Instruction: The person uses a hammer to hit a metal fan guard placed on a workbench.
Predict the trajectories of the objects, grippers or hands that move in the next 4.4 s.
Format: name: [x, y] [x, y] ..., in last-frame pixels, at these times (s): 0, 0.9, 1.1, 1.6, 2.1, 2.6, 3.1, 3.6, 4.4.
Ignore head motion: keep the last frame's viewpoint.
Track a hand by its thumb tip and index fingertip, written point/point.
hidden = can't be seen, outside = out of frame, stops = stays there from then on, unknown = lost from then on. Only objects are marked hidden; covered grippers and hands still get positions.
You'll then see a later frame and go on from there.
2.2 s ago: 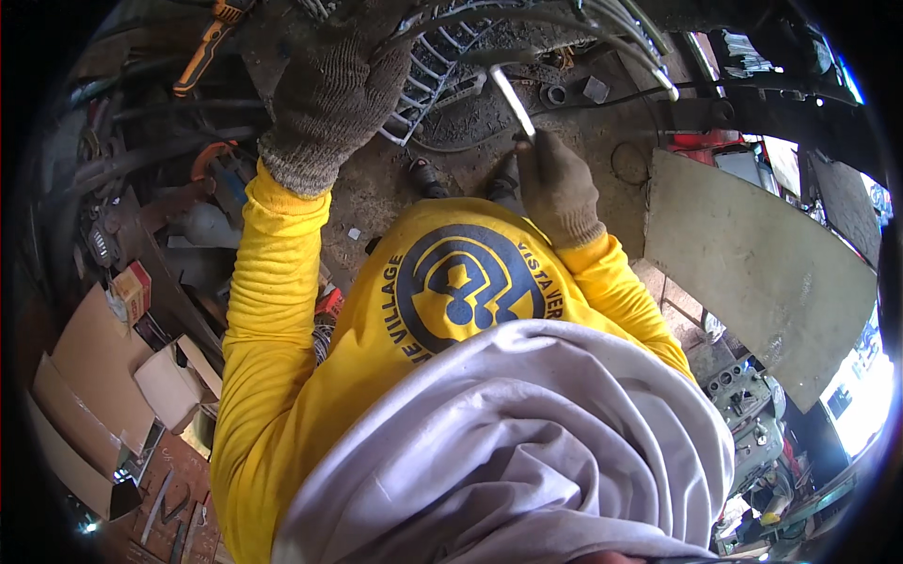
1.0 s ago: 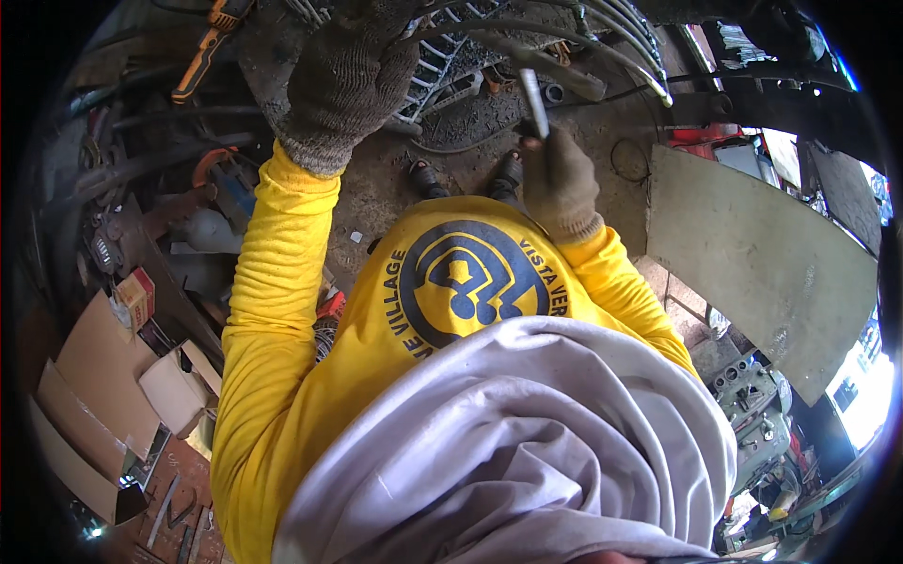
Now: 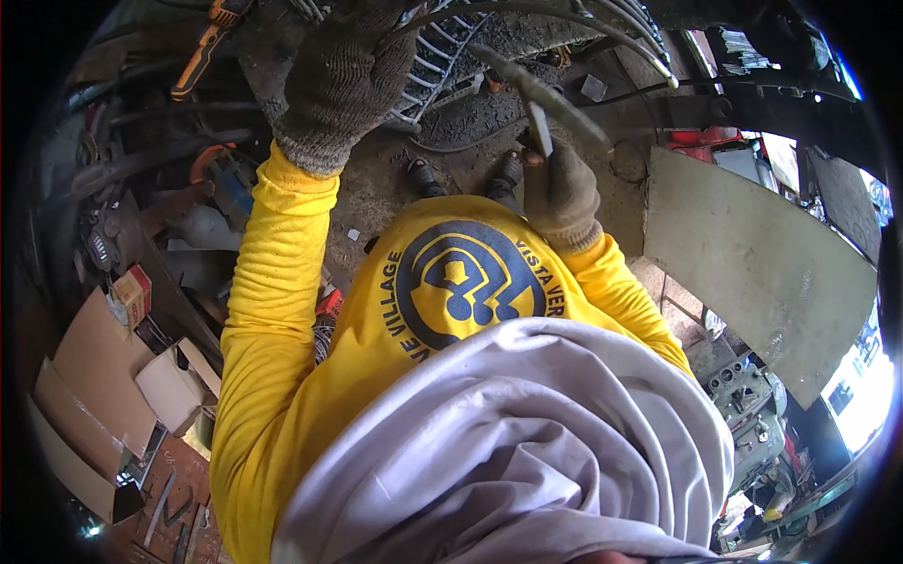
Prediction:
metal chipping hammer: [536, 116] [526, 92] [508, 89] [531, 111] [496, 117] [530, 99] [509, 109] [511, 109] [545, 105]
left hand: [407, 22]/outside [416, 15]/outside [393, 32]/outside [401, 32]/outside [419, 26]/outside [419, 36]/outside [405, 36]/outside [421, 39]/outside [419, 37]/outside

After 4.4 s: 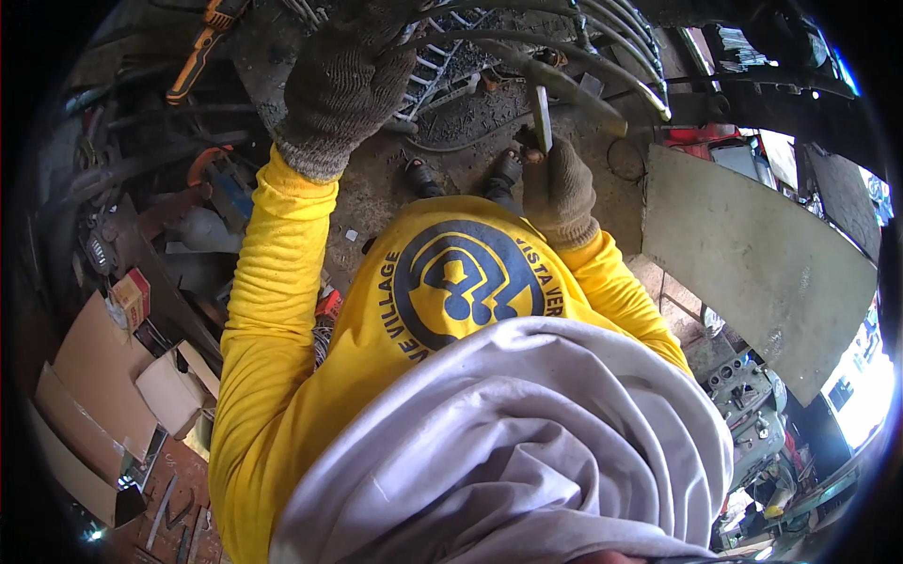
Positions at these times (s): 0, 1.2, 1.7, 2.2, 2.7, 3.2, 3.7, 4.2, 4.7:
metal chipping hammer: [540, 104] [514, 94] [508, 109] [532, 118] [512, 118] [522, 142] [493, 122] [524, 125] [484, 118]
right hand: [525, 151]/[524, 140] [516, 154]/[524, 149] [510, 163]/[519, 153] [526, 165]/[522, 147] stops

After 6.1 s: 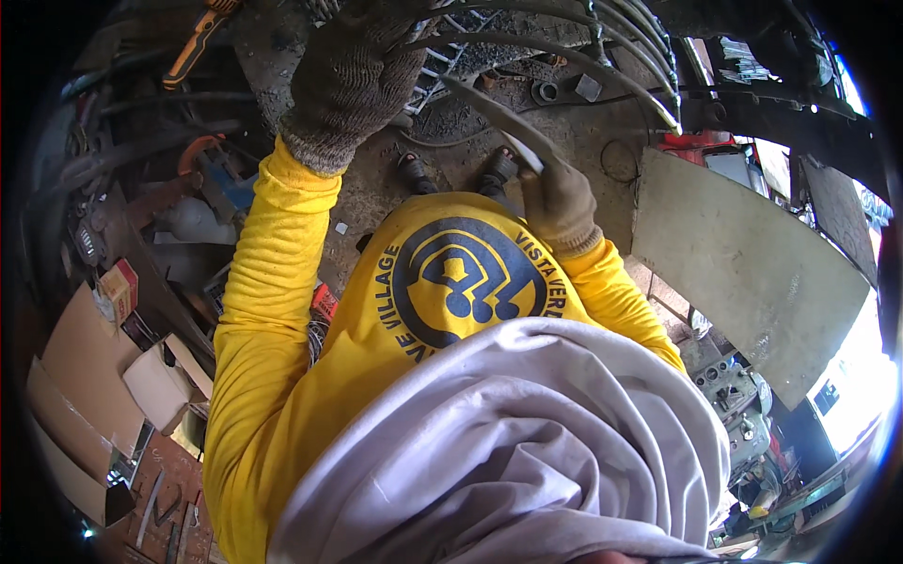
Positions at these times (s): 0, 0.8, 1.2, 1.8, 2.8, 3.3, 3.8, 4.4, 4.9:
metal chipping hammer: [515, 142] [501, 121] [513, 109] [504, 125] [523, 143] [504, 100] [520, 140] [512, 113] [527, 144]
welded metal wire fan guard: [505, 35] [507, 40] [509, 54] [504, 54] [504, 53] [505, 50] [502, 39] [514, 13] [514, 5]
left hand: [425, 33]/outside [418, 36]/outside [424, 38]/outside [415, 35]/outside [417, 39]/outside [428, 36]/outside [418, 22]/outside outside outside
right hand: [521, 170]/[525, 157] [522, 171]/[522, 162] [520, 164]/[516, 156] [521, 165]/[527, 154] [521, 164]/[525, 146] [517, 152]/[525, 145] [519, 162]/[526, 144] [531, 153]/[534, 134] [533, 159]/[537, 137]

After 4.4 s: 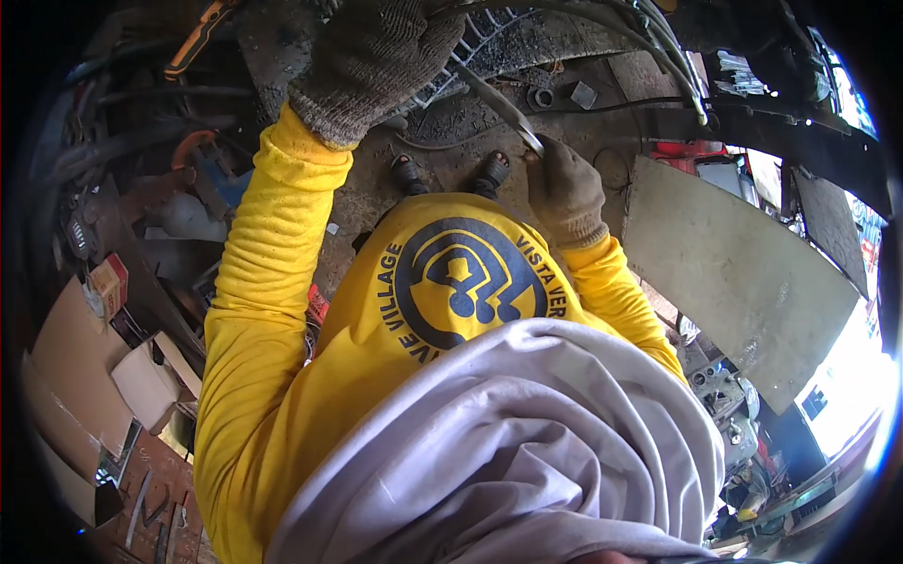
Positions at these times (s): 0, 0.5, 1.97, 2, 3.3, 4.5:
metal chipping hammer: [512, 120] [526, 151] [482, 114] [485, 114] [536, 135] [516, 161]
welded metal wire fan guard: [525, 23] [525, 14] [523, 15] [523, 15] [516, 28] [507, 34]
left hand: [460, 2]/outside [460, 2]/outside [458, 1]/outside outside [451, 8]/outside [432, 11]/outside
right hand: [529, 160]/[533, 141] [532, 166]/[537, 144] [520, 163]/[525, 141] [521, 162]/[526, 140] [534, 177]/[538, 153] [511, 185]/[515, 161]

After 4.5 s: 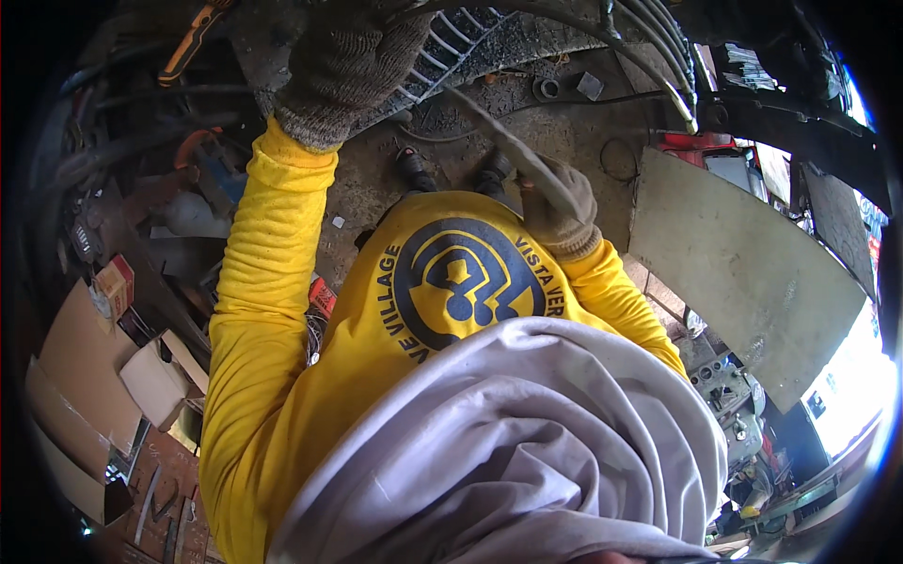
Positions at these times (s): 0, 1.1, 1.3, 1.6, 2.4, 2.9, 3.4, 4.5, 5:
metal chipping hammer: [521, 157] [498, 129] [530, 132] [523, 141] [607, 103] [629, 91] [679, 58] [678, 36] [653, 58]
welded metal wire fan guard: [508, 28] [509, 46] [508, 48] [509, 47] [495, 37] [489, 18] [490, 15] outside [531, 3]
left hand: [429, 6]/outside [406, 25]/outside [408, 21]/outside [404, 27]/outside outside [346, 19]/[410, 21] [363, 5]/[420, 8] outside outside/[459, 2]
right hand: [515, 181]/[520, 156] [513, 169]/[520, 158] [519, 167]/[527, 161] [515, 167]/[523, 163] [576, 146]/[563, 145] [599, 130]/[583, 128] [646, 103]/[627, 91] [651, 78]/[637, 64] [628, 102]/[621, 88]

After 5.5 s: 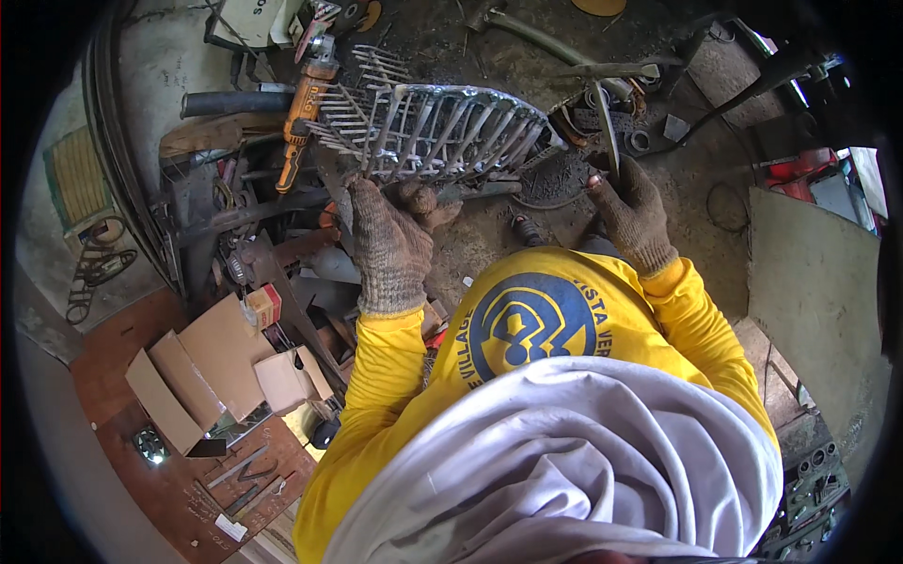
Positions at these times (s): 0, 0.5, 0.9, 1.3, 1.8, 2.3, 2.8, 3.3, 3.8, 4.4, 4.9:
metal chipping hammer: [605, 113] [608, 115] [626, 121] [613, 118] [598, 118] [592, 125] [594, 126] [594, 130] [597, 121] [567, 140] [546, 148]
welded metal wire fan guard: [451, 133] [451, 121] [379, 95] [348, 94] [360, 110] [367, 123] [384, 123] [414, 124] [430, 132] [419, 132] [402, 139]
left hand: [354, 187]/[392, 159] [403, 161]/[352, 130] [330, 136]/[293, 134] [315, 132]/[250, 146] [254, 172]/[267, 138] [259, 181]/[279, 147] [277, 177]/[301, 152] [331, 163]/[323, 149] [352, 154]/[346, 131] [312, 136]/[334, 142] [367, 191]/[339, 165]
right hand: [592, 177]/[596, 161] [592, 178]/[595, 166] [606, 180]/[609, 164] [600, 174]/[601, 162] [584, 173]/[591, 158] [581, 179]/[585, 163] [582, 178]/[584, 171] [584, 176]/[584, 174] [597, 168]/[584, 169] [574, 188]/[567, 184] [555, 192]/[560, 196]

